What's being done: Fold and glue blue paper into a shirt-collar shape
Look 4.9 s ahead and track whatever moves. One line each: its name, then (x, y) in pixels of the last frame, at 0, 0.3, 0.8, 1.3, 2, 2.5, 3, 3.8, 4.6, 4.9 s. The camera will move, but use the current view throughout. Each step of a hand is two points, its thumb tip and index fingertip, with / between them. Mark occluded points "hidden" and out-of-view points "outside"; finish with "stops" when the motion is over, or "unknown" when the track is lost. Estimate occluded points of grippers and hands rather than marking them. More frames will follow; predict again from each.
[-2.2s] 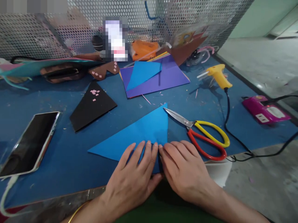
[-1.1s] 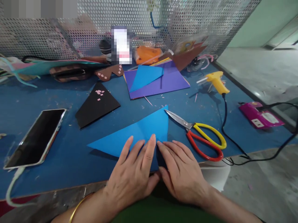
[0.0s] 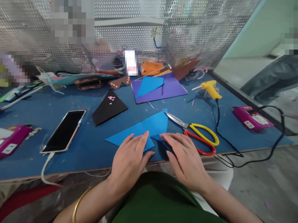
large blue paper triangle with notch: (145, 128) (146, 129) (145, 129) (142, 129) (151, 121) (155, 132) (150, 128) stops
left hand: (153, 149)/(150, 132) (150, 150)/(150, 139) (147, 150)/(151, 141) (130, 140)/(139, 138) (133, 138)/(139, 134) (141, 149)/(146, 143) (140, 148)/(145, 144) (144, 145)/(145, 142) (142, 142)/(143, 143) (141, 141)/(143, 143)
right hand: (169, 152)/(162, 136) (156, 154)/(153, 138) (162, 150)/(153, 136) (157, 146)/(147, 140) (152, 149)/(148, 139) (154, 159)/(153, 148) (153, 142)/(153, 142) (151, 138)/(149, 140) stops

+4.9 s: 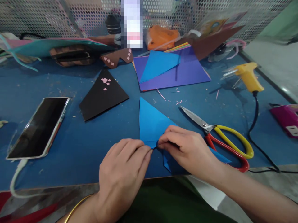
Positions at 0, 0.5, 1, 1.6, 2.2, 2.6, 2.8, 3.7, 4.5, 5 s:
large blue paper triangle with notch: (159, 128) (159, 128) (159, 127) (158, 126) (158, 127) (157, 128) (157, 127) (164, 133) (164, 134) (167, 138)
left hand: (149, 149)/(150, 151) (141, 152)/(144, 152) (148, 146)/(150, 150) (147, 143)/(148, 148) (143, 143)/(141, 152) (153, 164)/(155, 151) (159, 167)/(156, 147) (164, 172)/(157, 146) (153, 171)/(152, 148) (163, 178)/(156, 148)
right hand: (162, 142)/(160, 147) (163, 142)/(162, 149) (163, 141)/(162, 146) (163, 142)/(163, 147) (163, 140)/(165, 143) (162, 141)/(165, 144) (162, 141)/(166, 144) (163, 166)/(158, 151) (161, 165)/(156, 146) (190, 149)/(176, 139)

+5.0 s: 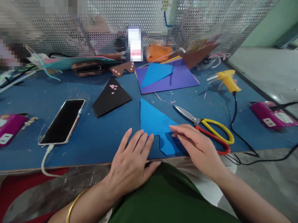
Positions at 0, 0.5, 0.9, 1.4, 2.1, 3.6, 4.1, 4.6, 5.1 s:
left hand: (159, 158)/(154, 136) (155, 156)/(153, 137) (161, 157)/(154, 134) (160, 156)/(155, 134) (160, 157)/(156, 134) (164, 164)/(163, 140) (165, 170)/(163, 143) (162, 165)/(162, 145) (160, 166)/(161, 145)
right hand: (179, 134)/(169, 128) (160, 154)/(155, 136) (164, 149)/(157, 135) (166, 152)/(159, 134) (166, 158)/(162, 145) (174, 161)/(166, 149) (176, 161)/(166, 148) (175, 161)/(166, 147) (149, 161)/(148, 135)

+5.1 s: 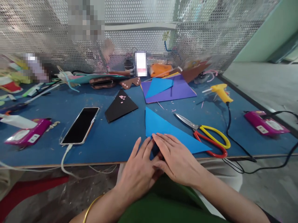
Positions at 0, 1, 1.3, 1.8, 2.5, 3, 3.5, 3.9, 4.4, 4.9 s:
left hand: (163, 168)/(165, 148) (163, 163)/(165, 146) (163, 165)/(165, 146) (157, 164)/(163, 143) (156, 161)/(162, 140) (154, 154)/(160, 138) (155, 156)/(163, 140) (157, 155)/(164, 139) (157, 154)/(165, 141) (161, 157)/(165, 142)
right hand: (154, 160)/(152, 138) (166, 167)/(164, 143) (159, 165)/(163, 143) (162, 177)/(163, 150) (162, 170)/(163, 153) (164, 172)/(162, 153) (165, 172)/(162, 153) (167, 170)/(163, 152) (169, 172)/(164, 153) (170, 170)/(163, 153)

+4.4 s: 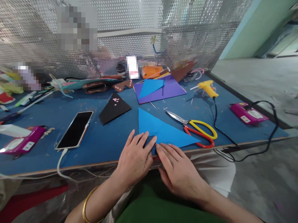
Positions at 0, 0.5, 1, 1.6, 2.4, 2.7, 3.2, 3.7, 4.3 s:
large blue paper triangle with notch: (158, 130) (158, 130) (159, 130) (156, 129) (150, 120) (154, 123) (150, 128) (159, 128) (159, 127)
left hand: (150, 150)/(157, 137) (154, 153)/(158, 138) (153, 151)/(158, 137) (155, 154)/(157, 140) (147, 155)/(148, 143) (144, 152)/(147, 146) (150, 156)/(146, 140) (158, 160)/(157, 139) (155, 159)/(158, 137)
right hand: (161, 166)/(156, 149) (163, 164)/(156, 149) (162, 163)/(156, 148) (159, 124)/(157, 124) (136, 124)/(133, 124) (133, 122)/(130, 121) (152, 120)/(150, 122) (158, 156)/(156, 144) (159, 157)/(156, 144)

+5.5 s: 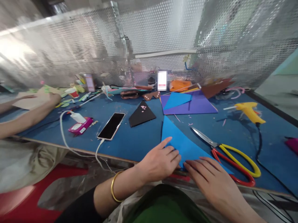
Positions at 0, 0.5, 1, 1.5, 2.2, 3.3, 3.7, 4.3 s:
large blue paper triangle with notch: (184, 146) (184, 143) (185, 140) (180, 137) (177, 123) (172, 124) (172, 125) (174, 127)
left hand: (181, 165)/(179, 158) (181, 155)/(181, 154) (182, 147)/(182, 148) (177, 143)/(179, 145) (165, 147)/(167, 153) (172, 136)/(168, 141) (171, 134)/(167, 142) (173, 136)/(170, 143)
right hand: (195, 174)/(184, 166) (195, 165)/(184, 160) (195, 155)/(187, 152) (191, 151)/(181, 148) (192, 142)/(185, 141) (176, 136)/(178, 141) (174, 139)/(175, 147) (178, 139)/(178, 144)

